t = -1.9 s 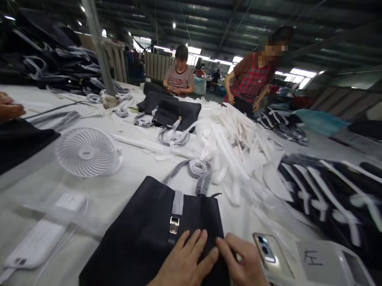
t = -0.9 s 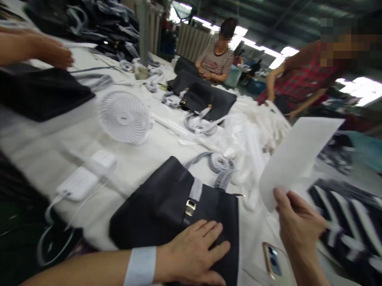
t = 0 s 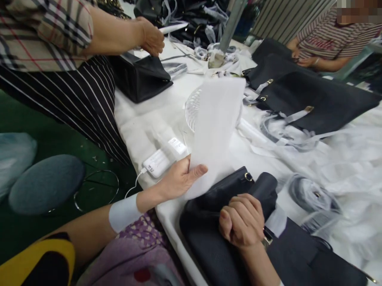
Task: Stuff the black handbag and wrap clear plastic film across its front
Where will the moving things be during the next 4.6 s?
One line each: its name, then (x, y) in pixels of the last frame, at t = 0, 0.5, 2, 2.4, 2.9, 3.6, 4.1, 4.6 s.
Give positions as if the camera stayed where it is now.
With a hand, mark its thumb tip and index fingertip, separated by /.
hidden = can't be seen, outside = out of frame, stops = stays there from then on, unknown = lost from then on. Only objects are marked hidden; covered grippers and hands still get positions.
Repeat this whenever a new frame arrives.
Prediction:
white foam sheet: (215, 133) (228, 157) (233, 188) (223, 197) (231, 203) (229, 185) (214, 198) (214, 193)
black handbag with metal clasp: (263, 246) (263, 248) (264, 258) (266, 250) (268, 257) (262, 253) (265, 257) (263, 258)
left hand: (208, 164)/(209, 160) (212, 178)/(207, 184) (209, 197)/(203, 204) (237, 176)/(230, 184) (234, 186)/(224, 190) (216, 187)/(225, 182) (204, 215)/(200, 211) (202, 210)/(211, 196)
right hand: (221, 206)/(221, 214) (223, 208)/(223, 217) (218, 191)/(219, 197) (221, 192)/(219, 192) (239, 195)/(235, 196) (219, 189)/(219, 177) (217, 188)/(220, 186) (220, 187)/(216, 176)

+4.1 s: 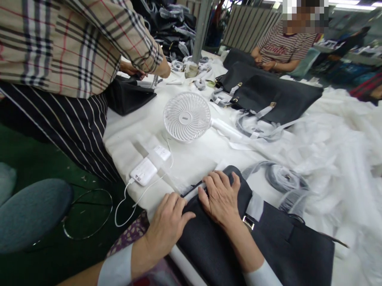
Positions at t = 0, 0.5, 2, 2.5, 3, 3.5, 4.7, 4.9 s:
white foam sheet: (194, 191) (194, 188) (204, 203) stops
clear plastic film strip: (156, 164) (156, 164) (156, 164) (156, 164) (156, 164) outside hidden hidden
black handbag with metal clasp: (244, 237) (243, 238) (239, 256) stops
left hand: (191, 211)/(187, 207) (189, 206)/(196, 192) (236, 259)/(256, 243) outside outside outside stops
right hand: (199, 184)/(203, 182) (202, 183)/(198, 173) outside unknown

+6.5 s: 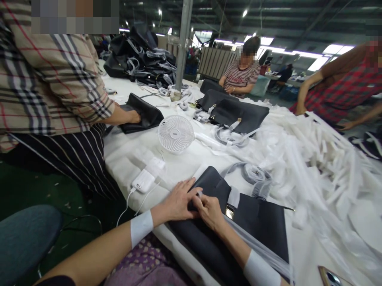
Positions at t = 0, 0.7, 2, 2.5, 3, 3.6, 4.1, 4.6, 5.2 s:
clear plastic film strip: (245, 237) (234, 230) (241, 238) (240, 237) (244, 237) (240, 231) (244, 236) (234, 230) (229, 226)
left hand: (196, 214)/(201, 189) (192, 190)/(194, 188) (182, 180)/(180, 185) (180, 168)/(188, 172) (203, 186)/(209, 177) (210, 200)/(216, 187) (216, 210)/(217, 190) (218, 217)/(216, 194) (220, 218)/(217, 195)
right hand: (194, 194)/(198, 211) (199, 198)/(198, 206) (193, 200)/(190, 193) (192, 201)/(192, 188) (193, 203)/(190, 192) (195, 205)/(196, 192) (220, 196)/(219, 193) (278, 214)/(253, 207) (233, 206)/(239, 209)

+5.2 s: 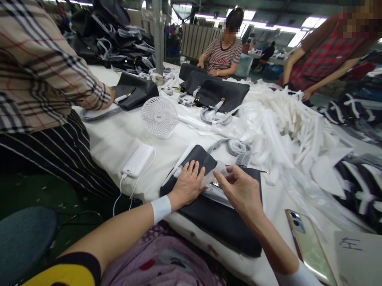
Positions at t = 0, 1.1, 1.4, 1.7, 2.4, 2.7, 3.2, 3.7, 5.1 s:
clear plastic film strip: (214, 188) (216, 195) (216, 194) (213, 191) (214, 192) (214, 192) (206, 192) stops
left hand: (208, 186)/(204, 168) (205, 205)/(217, 193) (214, 211)/(221, 196) (230, 222)/(232, 199) (230, 223)/(234, 202) (232, 224)/(236, 203) (234, 232)/(240, 212) (231, 228)/(240, 213) (231, 228)/(241, 213)
right hand: (215, 170)/(222, 173) (233, 197)/(235, 212) (232, 197)/(234, 211) (233, 198)/(232, 211) (235, 219)/(230, 204) (236, 219)/(230, 204) (237, 223)/(237, 203) outside outside

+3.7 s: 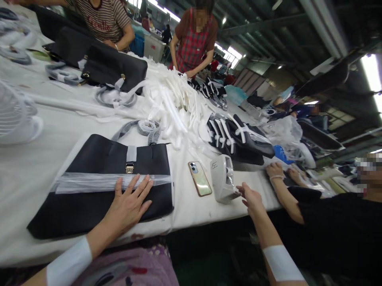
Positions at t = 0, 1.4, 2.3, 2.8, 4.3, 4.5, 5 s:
clear plastic film strip: (113, 183) (115, 182) (123, 179) (118, 178) stops
small piece of clear tape: hidden (233, 207) (181, 194) (149, 177) stops
right hand: (243, 182)/(238, 187) (233, 206)/(234, 209) (183, 200)/(187, 200) (149, 175)/(155, 180) (147, 174)/(156, 179) (147, 174)/(158, 179) (149, 173)/(159, 179)

